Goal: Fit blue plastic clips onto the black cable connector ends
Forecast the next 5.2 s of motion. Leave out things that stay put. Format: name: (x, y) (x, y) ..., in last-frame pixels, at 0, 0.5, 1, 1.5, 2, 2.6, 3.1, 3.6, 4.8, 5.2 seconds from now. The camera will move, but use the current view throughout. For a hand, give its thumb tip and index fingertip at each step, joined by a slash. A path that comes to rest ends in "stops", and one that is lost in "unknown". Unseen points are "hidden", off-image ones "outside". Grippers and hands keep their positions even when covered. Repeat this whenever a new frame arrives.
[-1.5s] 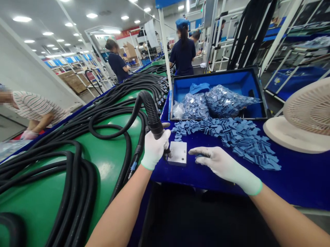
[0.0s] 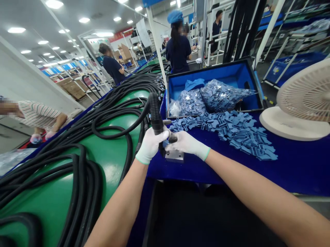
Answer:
black corrugated hose with connector: (157, 125) (141, 150) (141, 153) (140, 149) (116, 194) (134, 155) (137, 153) stops
black corrugated hose with connector: hidden hidden hidden hidden hidden hidden hidden outside (147, 191) (148, 183)
blue plastic clip: (166, 143) (166, 162) (166, 166) (162, 163) (112, 212) hidden hidden hidden hidden hidden
left hand: (172, 132)/(169, 132) (168, 162)/(156, 144) (166, 162)/(162, 150) (171, 165)/(164, 150) (118, 208)/(108, 196) (136, 153)/(125, 146) outside (104, 235)/(100, 226) (179, 183)/(182, 179) (177, 164)/(176, 156)
right hand: (166, 149)/(171, 149) (176, 166)/(166, 151) (178, 169)/(167, 152) (177, 171)/(168, 155) (173, 187)/(167, 176) (179, 196)/(170, 190) (178, 200)/(169, 194) (173, 207)/(165, 197) (218, 166)/(217, 162) (216, 161)/(218, 164)

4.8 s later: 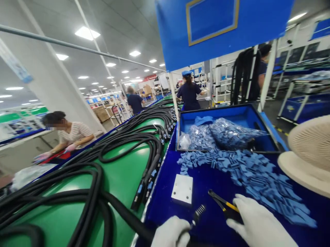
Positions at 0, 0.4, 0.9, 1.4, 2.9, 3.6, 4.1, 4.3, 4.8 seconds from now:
black corrugated hose with connector: (150, 237) (150, 225) (150, 219) (153, 220) (161, 224) (176, 213) (152, 173) (158, 160) (166, 160)
yellow and black cutting pliers: (227, 207) (231, 209) (199, 212) (197, 211) (246, 214) stops
left hand: (186, 236)/(190, 230) (185, 207)/(184, 197) (183, 206)/(186, 199) (186, 203)/(185, 189) (194, 221)/(201, 213) (198, 223)/(194, 206) (167, 174)/(164, 172) (173, 164)/(171, 159) (178, 165)/(176, 160)
right hand: (233, 220)/(231, 214) (230, 212)/(233, 218) (213, 231)/(192, 208) (212, 228)/(208, 232) (203, 233)/(202, 211) (208, 227)/(208, 206) (196, 168)/(198, 165) (196, 166)/(197, 164) (199, 178)/(195, 174)

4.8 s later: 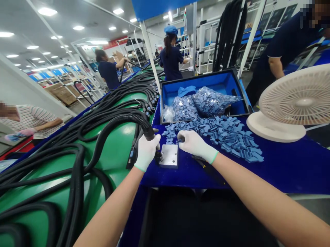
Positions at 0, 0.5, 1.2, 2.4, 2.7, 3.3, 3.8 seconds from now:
black corrugated hose with connector: (148, 133) (150, 133) (112, 206) (119, 197) (119, 197) (119, 197) hidden
black corrugated hose with connector: hidden hidden hidden (135, 191) (136, 189) (132, 178) (134, 173)
yellow and black cutting pliers: (207, 167) (207, 167) (207, 167) (207, 167) (206, 162) (179, 168) (185, 171)
blue plastic clip: (180, 140) (159, 149) hidden hidden hidden hidden hidden
left hand: (161, 136)/(159, 132) (161, 137)/(160, 134) (111, 205)/(110, 199) (163, 199)/(169, 193) (166, 174)/(168, 165) (166, 168)/(167, 160) (173, 155)/(178, 155)
right hand: (182, 144)/(179, 142) (160, 154)/(163, 153) (163, 152)/(162, 153) (187, 204)/(175, 189) (211, 170)/(213, 171) (180, 184)/(166, 173) (187, 178)/(181, 169)

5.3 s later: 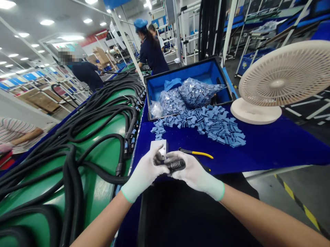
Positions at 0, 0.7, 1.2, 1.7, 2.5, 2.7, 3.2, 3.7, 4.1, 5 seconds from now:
black corrugated hose with connector: (131, 180) (121, 132) (133, 131) (119, 175) outside outside hidden hidden hidden hidden
black corrugated hose with connector: hidden hidden hidden hidden outside (91, 211) (124, 192) (122, 179) (122, 175) (124, 168)
yellow and black cutting pliers: (196, 155) (196, 155) (196, 155) (196, 155) (196, 155) (196, 155) (189, 157) (173, 166) (175, 161) (175, 166)
blue plastic clip: hidden hidden (155, 140) (134, 187) outside outside hidden hidden hidden hidden
left hand: (167, 169)/(164, 146) (137, 130)/(136, 128) (146, 132)/(144, 130) unknown
right hand: (173, 177)/(165, 157) (163, 133)/(161, 130) (158, 143)/(156, 144) (145, 152)/(151, 151) (140, 173)/(140, 170) (128, 237)/(115, 204) (182, 174)/(185, 167) (179, 176)/(174, 172) (178, 169)/(168, 171) (174, 169)/(171, 166)

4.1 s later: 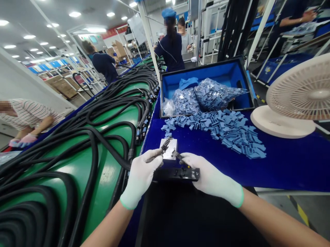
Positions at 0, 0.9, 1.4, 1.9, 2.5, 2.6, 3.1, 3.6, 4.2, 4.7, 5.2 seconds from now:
black corrugated hose with connector: (133, 169) (137, 163) (145, 161) (150, 163) (150, 176) (159, 159) (134, 138) (147, 127) (135, 135) (102, 226) (102, 226)
black corrugated hose with connector: hidden hidden hidden hidden hidden hidden hidden hidden hidden outside (88, 197)
yellow and black cutting pliers: (185, 163) (182, 168) (181, 163) (210, 161) stops
white metal fixture block: (169, 148) (169, 148) (169, 148) (169, 148) (169, 148) (169, 148) (169, 148) (169, 148) (167, 155) (170, 155) (169, 149)
blue plastic clip: hidden hidden hidden hidden hidden hidden hidden (186, 133) (150, 147) (105, 246) (105, 246)
left hand: (164, 157)/(164, 150) (171, 148)/(176, 143) (175, 146)/(178, 142) (177, 162)/(182, 155) (180, 167)/(177, 144) (179, 167)/(176, 158) (147, 137)/(147, 133) (161, 130)/(160, 127) (145, 132)/(149, 134) (90, 239)/(86, 232) (69, 181)/(76, 174)
right hand: (191, 173)/(181, 173) (185, 171)/(183, 168) (188, 169)/(187, 167) (186, 174)/(185, 159) (188, 176)/(187, 159) (189, 171)/(190, 156) (202, 126)/(203, 125) (187, 136)/(183, 132) (157, 150)/(162, 149) (161, 151)/(161, 150) (128, 244)/(119, 206)

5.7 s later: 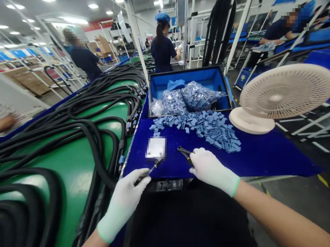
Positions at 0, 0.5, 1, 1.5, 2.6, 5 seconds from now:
black corrugated hose with connector: (119, 187) (122, 169) (128, 169) (131, 164) (132, 180) (78, 214)
yellow and black cutting pliers: (189, 156) (171, 162) (172, 162) hidden (199, 153) hidden
white metal fixture block: (156, 148) (156, 148) (156, 148) (156, 148) (156, 148) (156, 155)
left hand: (149, 177)/(150, 170) (156, 154)/(157, 148) (160, 157)/(162, 154) (167, 144)/(167, 139) (171, 170)/(175, 151) (75, 208)/(83, 201)
right hand: (189, 168)/(192, 164) (177, 172)/(165, 172) (174, 170)/(173, 172) unknown

